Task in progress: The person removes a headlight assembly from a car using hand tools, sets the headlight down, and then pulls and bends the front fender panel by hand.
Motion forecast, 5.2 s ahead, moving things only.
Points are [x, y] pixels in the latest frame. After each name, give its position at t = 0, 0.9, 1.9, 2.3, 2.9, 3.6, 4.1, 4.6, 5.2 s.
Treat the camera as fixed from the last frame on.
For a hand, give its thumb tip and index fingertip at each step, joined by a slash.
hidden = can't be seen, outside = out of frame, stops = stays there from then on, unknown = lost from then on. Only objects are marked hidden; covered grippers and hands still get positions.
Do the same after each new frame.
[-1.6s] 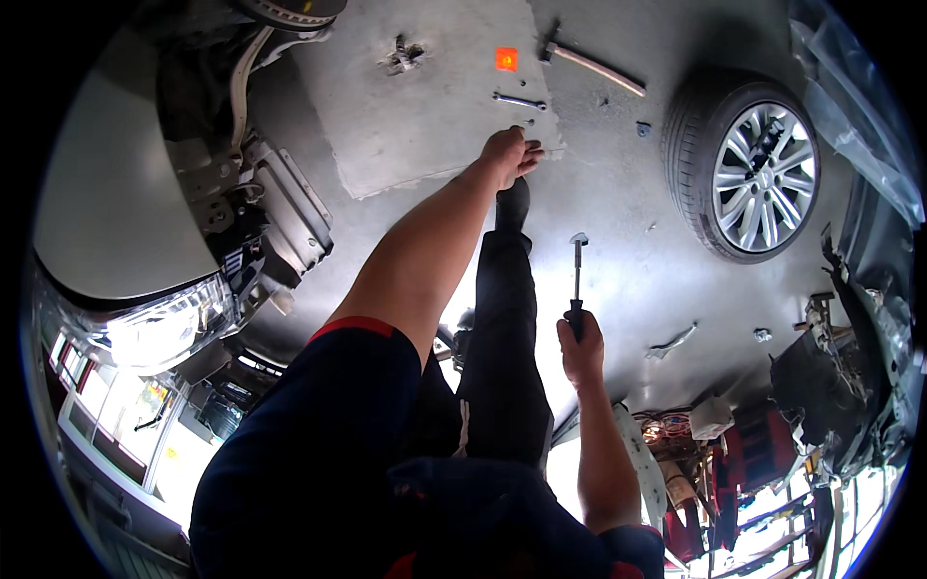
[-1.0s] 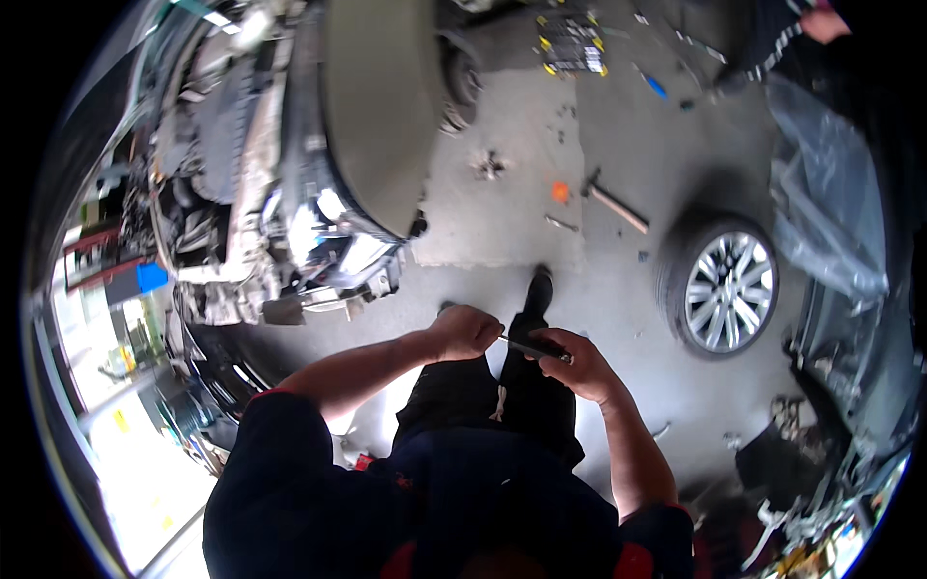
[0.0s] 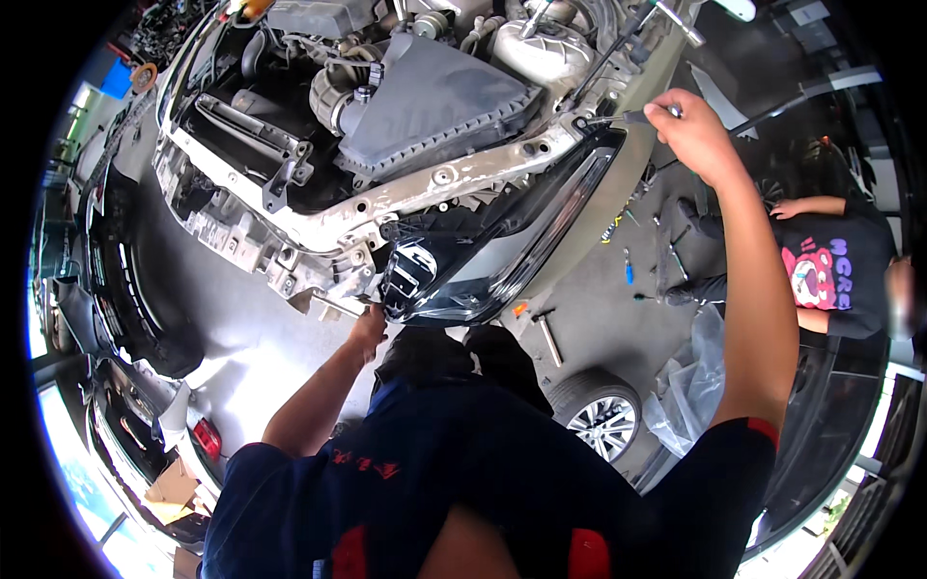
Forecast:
ratchet wrench with black driver attachment: [655, 113] [634, 87] [631, 86] [626, 81] [625, 76] [631, 92] [625, 78] [621, 82] [627, 93]
right hand: [648, 110]/[655, 115] [613, 61]/[613, 75] [621, 66]/[627, 81] [632, 88]/[645, 75] [629, 71]/[644, 73] [639, 77]/[654, 85] [625, 71]/[643, 71] [620, 75]/[633, 78] [630, 83]/[633, 87]

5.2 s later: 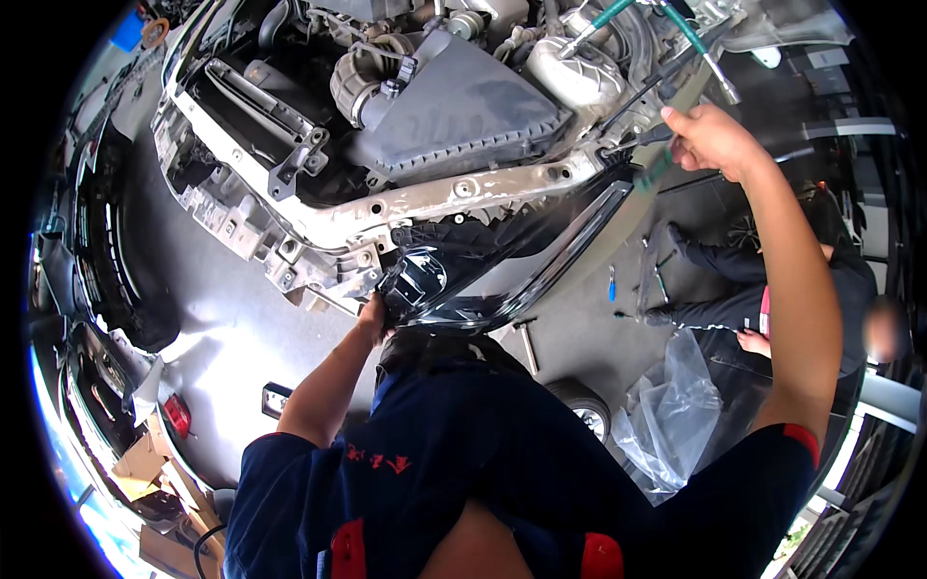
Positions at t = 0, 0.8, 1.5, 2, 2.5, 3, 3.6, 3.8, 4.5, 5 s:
left hand: [379, 286]/[397, 300] [378, 285]/[399, 301] [378, 288]/[402, 298] [378, 300]/[381, 303] [606, 125]/[615, 102] [645, 149]/[635, 137] [632, 156]/[606, 146] [628, 155]/[604, 144] [615, 149]/[603, 141] [616, 155]/[606, 149]
right hand: [665, 128]/[665, 130] [663, 130]/[669, 114] [660, 128]/[665, 105] [672, 136]/[672, 118] [670, 125]/[675, 112] [677, 125]/[686, 131] [671, 123]/[683, 128] [680, 126]/[694, 135] [667, 130]/[682, 131] [675, 132]/[675, 132]

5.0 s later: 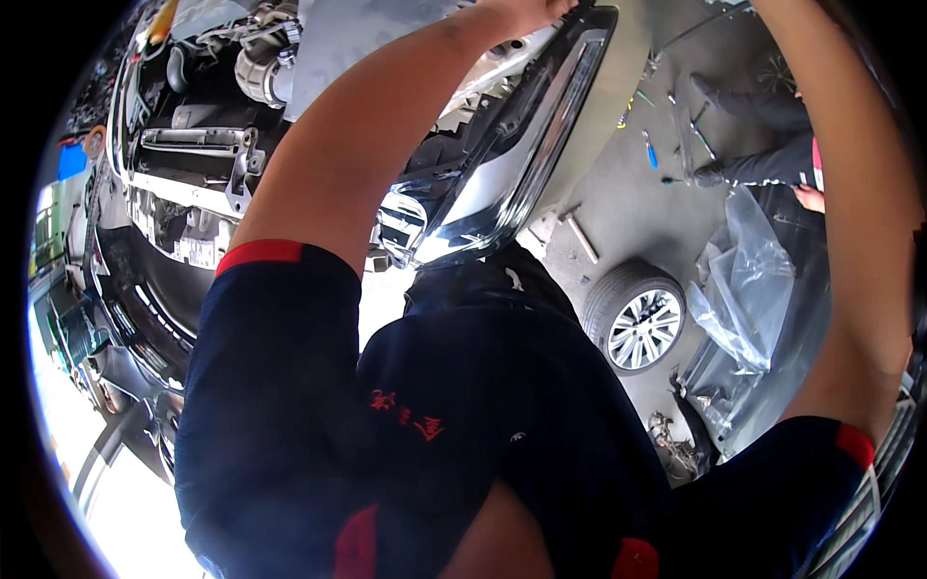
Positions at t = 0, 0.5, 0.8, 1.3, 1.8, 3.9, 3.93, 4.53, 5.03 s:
left hand: [571, 3]/[558, 1] [413, 113]/[434, 82] [370, 212]/[385, 168] [371, 202]/[386, 172] stops

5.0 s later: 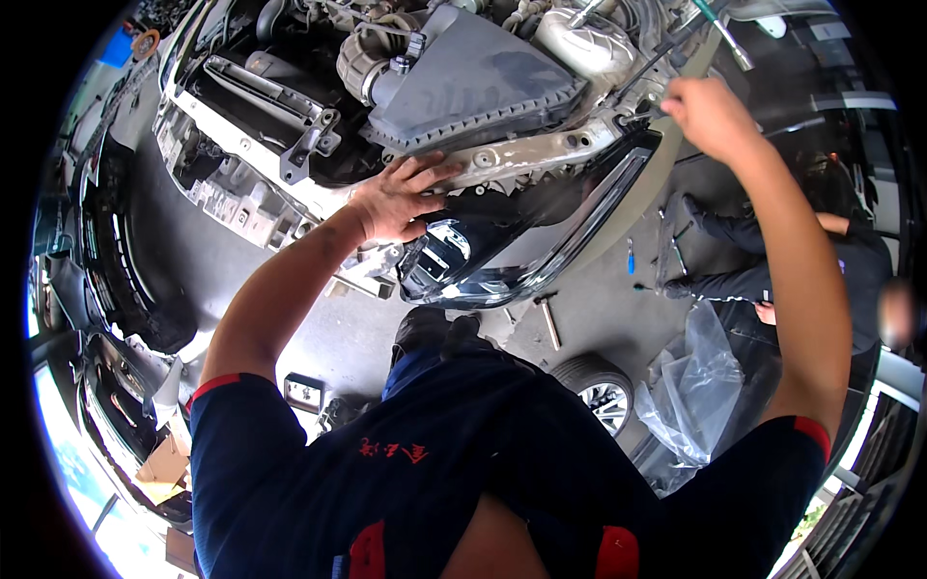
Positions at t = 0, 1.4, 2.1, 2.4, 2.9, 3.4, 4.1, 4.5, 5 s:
ratchet wrench with black driver attachment: [659, 107] [653, 125] [670, 136] [656, 135] [655, 149] [706, 297] [505, 335] [487, 346] [487, 346]
left hand: [419, 225]/[444, 204] [426, 229]/[443, 210] [424, 230]/[440, 212] [428, 230]/[440, 213] [431, 231]/[441, 212] [421, 228]/[440, 210] [384, 217]/[403, 183] [401, 226]/[414, 186] [404, 229]/[431, 203]
right hand: [674, 108]/[676, 106] [662, 125]/[659, 123] [625, 111]/[634, 121] [660, 151]/[660, 155] [639, 136]/[635, 137] [692, 265]/[686, 268] [508, 348]/[504, 346] [508, 349]/[501, 350] [640, 155]/[646, 146]

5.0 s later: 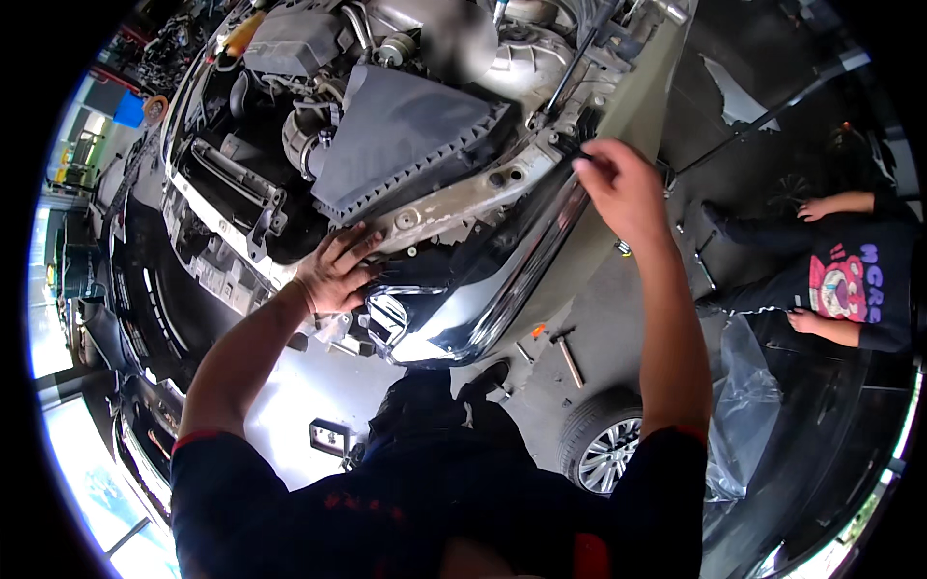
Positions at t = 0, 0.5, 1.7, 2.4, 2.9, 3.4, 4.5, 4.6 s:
car headlight assembly: [471, 282] [471, 282] [471, 282] [471, 282] [468, 304] [475, 285] [470, 306] [473, 305]
left hand: [359, 294]/[376, 268] [370, 300]/[379, 275] [349, 296]/[363, 257] [348, 297]/[354, 259] [372, 296]/[382, 257] [398, 306]/[417, 266] [478, 276]/[479, 208] [478, 275]/[483, 209]
right hand: [584, 174]/[593, 161] [556, 144]/[565, 131] [520, 392]/[516, 394] [491, 354]/[478, 345] [487, 334]/[480, 317] [490, 340]/[478, 316] [478, 340]/[474, 315] [478, 341]/[472, 316]

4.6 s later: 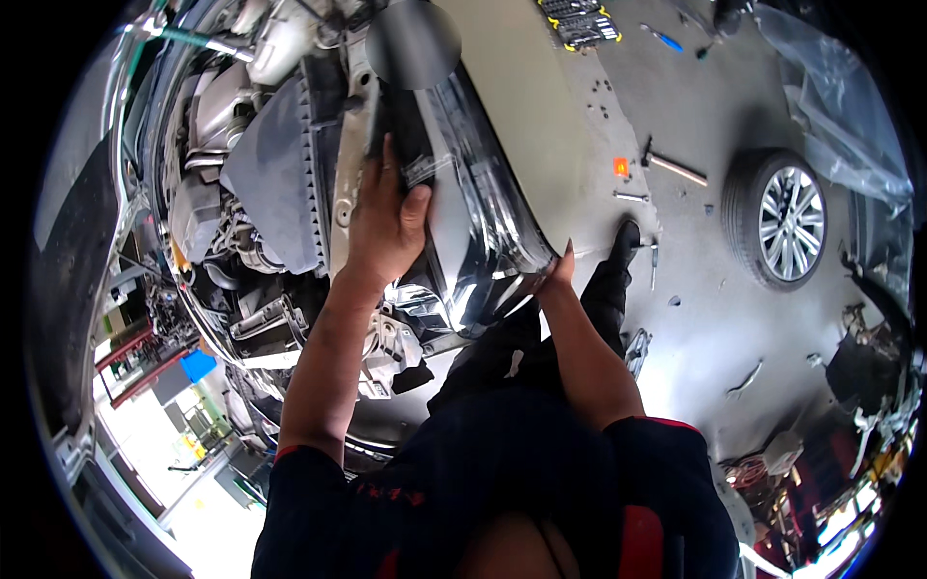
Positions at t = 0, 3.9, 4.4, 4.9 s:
car headlight assembly: [463, 217] [387, 35] [446, 153] [441, 204]
left hand: [432, 188]/[387, 134] [435, 16]/outside outside [393, 3]/outside

